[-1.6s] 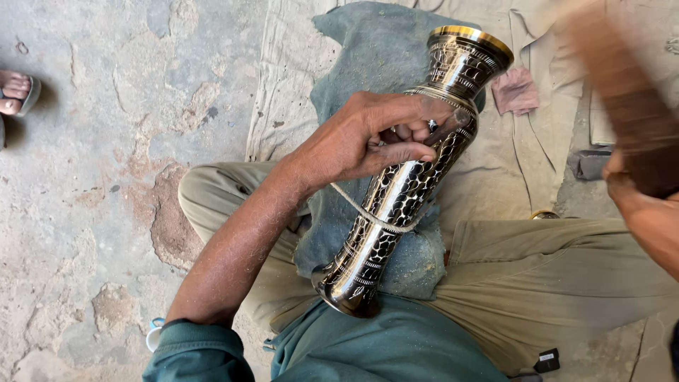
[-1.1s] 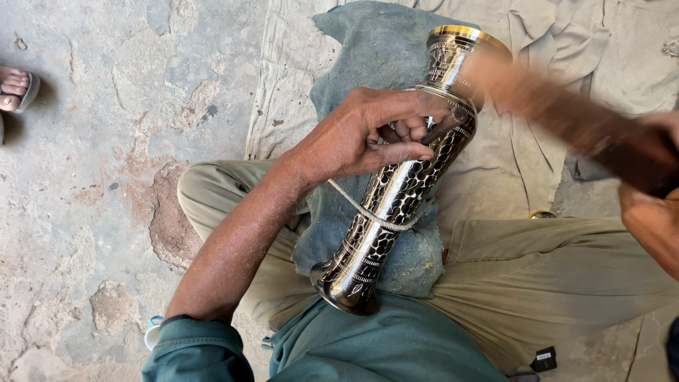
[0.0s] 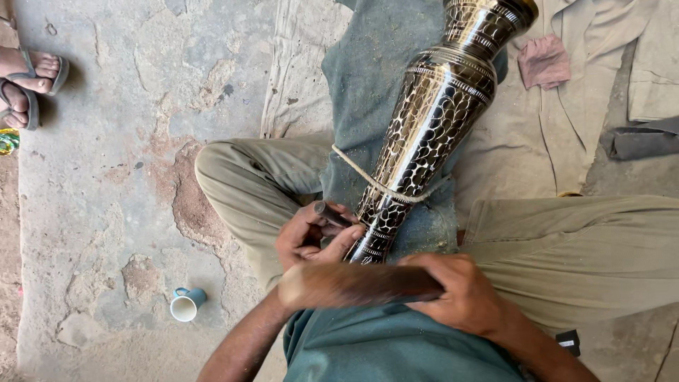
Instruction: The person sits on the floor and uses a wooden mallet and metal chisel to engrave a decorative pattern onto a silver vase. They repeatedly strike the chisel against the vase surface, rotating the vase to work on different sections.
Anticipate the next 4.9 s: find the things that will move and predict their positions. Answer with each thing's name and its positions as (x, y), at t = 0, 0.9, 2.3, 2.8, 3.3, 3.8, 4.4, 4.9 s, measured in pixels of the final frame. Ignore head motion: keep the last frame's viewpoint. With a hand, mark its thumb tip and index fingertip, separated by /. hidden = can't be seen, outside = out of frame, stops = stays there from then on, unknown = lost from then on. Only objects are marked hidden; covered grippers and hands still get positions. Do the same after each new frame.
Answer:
wooden mallet: (361, 285) (417, 213) (678, 78) (664, 76) (635, 105) (675, 92) outside (614, 110)
metal chisel: (334, 216) (346, 115) (499, 77) stops
left hand: (355, 231)/(340, 209) (363, 144)/(355, 119) (473, 111)/(502, 56) (473, 111)/(505, 57) (474, 112)/(503, 56) (477, 110)/(506, 54) (470, 111)/(502, 52) (470, 109)/(507, 52)
right hand: (410, 299)/(413, 266) (426, 266)/(440, 237) (610, 138)/(623, 118) (610, 142)/(624, 136) (620, 168)/(630, 167) (625, 163)/(635, 165) (635, 170)/(644, 175) (634, 163)/(643, 172)

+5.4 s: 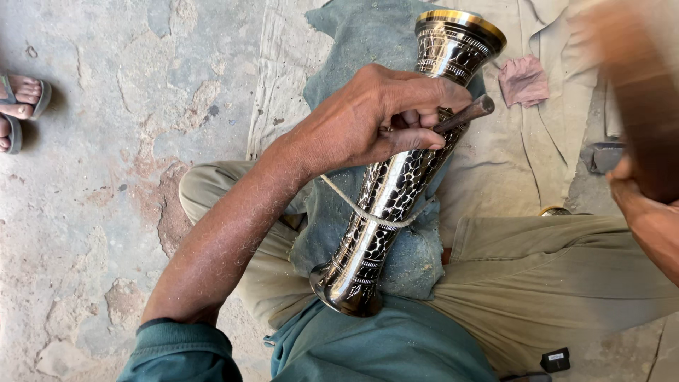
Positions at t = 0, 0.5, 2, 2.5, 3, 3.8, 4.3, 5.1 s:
wooden mallet: (642, 106) (659, 102) (624, 121) (670, 181) outside outside (671, 79) (661, 74)
metal chisel: (465, 116) (465, 114) (465, 98) (448, 77) (465, 80) stops
left hand: (442, 146)/(470, 97) (440, 147)/(469, 95) (447, 123)/(462, 83) (438, 112)/(446, 70) (446, 121)/(468, 65) (443, 122)/(466, 64) (445, 122)/(467, 65) (444, 118)/(465, 71)
right hand: (614, 178)/(622, 189) (620, 173)/(629, 189) (618, 191)/(629, 180) (618, 180)/(645, 173) (635, 127)/(651, 123) (644, 141)/(650, 131) (639, 150)/(640, 142) (643, 151)/(640, 137)

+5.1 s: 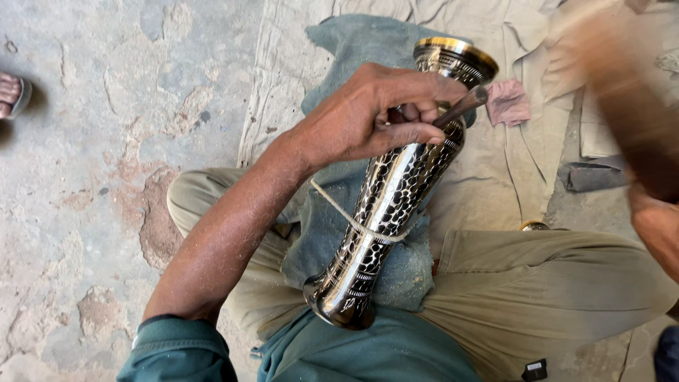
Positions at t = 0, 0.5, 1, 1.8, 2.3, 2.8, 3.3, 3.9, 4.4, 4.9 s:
wooden mallet: (631, 106) (617, 102) (640, 99) (654, 198) (664, 63) (533, 75) (653, 56) (634, 71) (641, 56) (648, 42)
metal chisel: (460, 108) (462, 107) (461, 109) (453, 82) (454, 90) (453, 98) (455, 93) (454, 90) (437, 83) (437, 83)
left hand: (441, 139)/(462, 98) (441, 141)/(468, 87) (443, 140)/(467, 91) (440, 121)/(462, 66) (440, 128)/(460, 75) (439, 130)/(461, 73) (440, 130)/(459, 74) (441, 126)/(463, 73) (441, 120)/(457, 69) (446, 119)/(470, 50)
right hand: (616, 175)/(613, 162) (616, 168)/(612, 158) (616, 171)/(612, 165) (620, 160)/(615, 156) (617, 134)/(610, 132) (594, 111)/(585, 111) (585, 109)/(590, 91) (615, 148)/(618, 129) (618, 161)/(622, 143) (612, 132)/(620, 113)

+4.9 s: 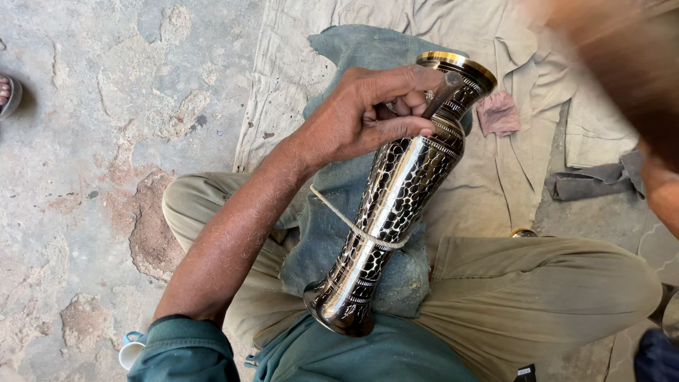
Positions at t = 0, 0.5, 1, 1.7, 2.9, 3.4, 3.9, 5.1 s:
wooden mallet: (631, 64) (566, 104) (579, 88) (658, 67) (587, 117) (663, 201) hidden (674, 82)
metal chisel: (441, 97) (437, 103) (438, 97) (437, 101) (457, 111) (459, 104) (451, 98) (454, 107)
left hand: (448, 130)/(474, 67) (454, 131)/(477, 69) (453, 129)/(479, 62) (441, 130)/(465, 68) (454, 140)/(480, 79) (459, 136)/(488, 73) (459, 134)/(475, 85) (454, 140)/(475, 84)
right hand: (599, 146)/(606, 128) (597, 147)/(604, 130) (601, 144)/(611, 125) (604, 159)/(615, 141) (595, 160)/(609, 140) (595, 157)/(610, 137) (595, 168)/(611, 148) (601, 169)/(624, 147)

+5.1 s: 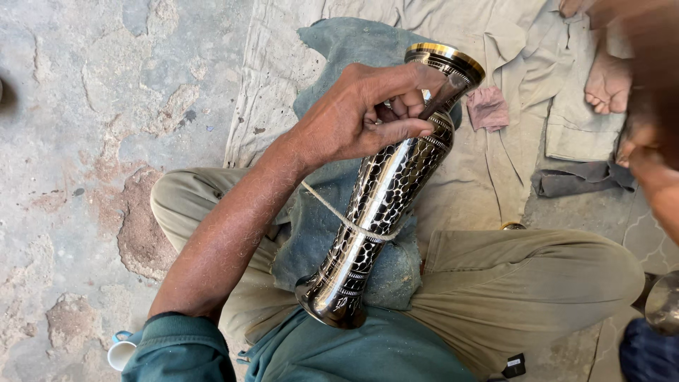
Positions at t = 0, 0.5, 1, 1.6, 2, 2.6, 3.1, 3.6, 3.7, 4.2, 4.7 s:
wooden mallet: (652, 74) (535, 307) (456, 331) (455, 283) (472, 252) (490, 284) (495, 282) (504, 270) (506, 274) (506, 273) (503, 265)
metal chisel: (441, 98) (406, 239) (399, 327) (402, 326) (411, 315) (410, 320) (412, 316) (422, 328) (424, 330) (434, 342) (438, 331)
left hand: (441, 131)/(461, 75) (395, 259)/(402, 240) (386, 342)/(410, 322) (385, 341)/(410, 321) (392, 330)/(413, 310) (392, 339)/(415, 311) (393, 329)/(404, 309) (402, 322)/(412, 308) (403, 321)/(410, 308) (409, 342)/(427, 329) (404, 328)/(422, 314)
right hand: (584, 161)/(606, 139) (428, 271)/(458, 265) (383, 264)/(402, 257) (383, 257)/(401, 249) (386, 239)/(402, 236) (393, 227)/(410, 221) (398, 232)/(414, 226) (402, 231)/(419, 226) stops

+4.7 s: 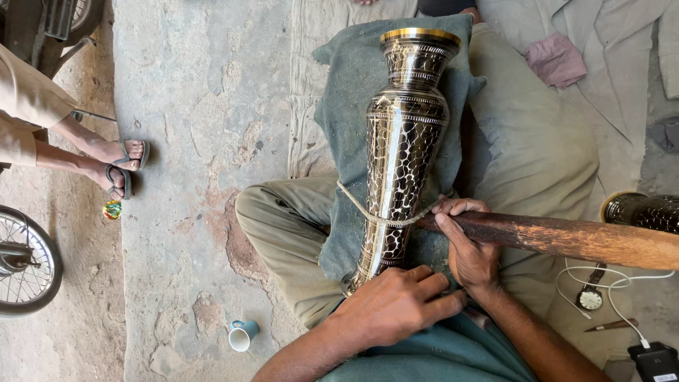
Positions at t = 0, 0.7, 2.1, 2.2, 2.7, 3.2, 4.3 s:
wooden mallet: (562, 238) (614, 153) (640, 117) (590, 119) (605, 92) (618, 83) (576, 123)
metal chisel: (475, 315) (444, 108) (455, 110) (454, 111) (455, 108) (456, 106) (447, 106)
left hand: (438, 312)/(456, 297) (431, 137)/(447, 91) (438, 136)/(455, 93) (439, 136)/(454, 94) (438, 136)/(455, 90) (437, 136)/(452, 91) (436, 130)/(454, 83)
right hand: (439, 217)/(455, 209) (546, 207)/(573, 161) (594, 167)/(592, 174) (593, 164)/(588, 167) (589, 154)/(589, 141) (581, 157)/(589, 154) (599, 155)/(604, 156)

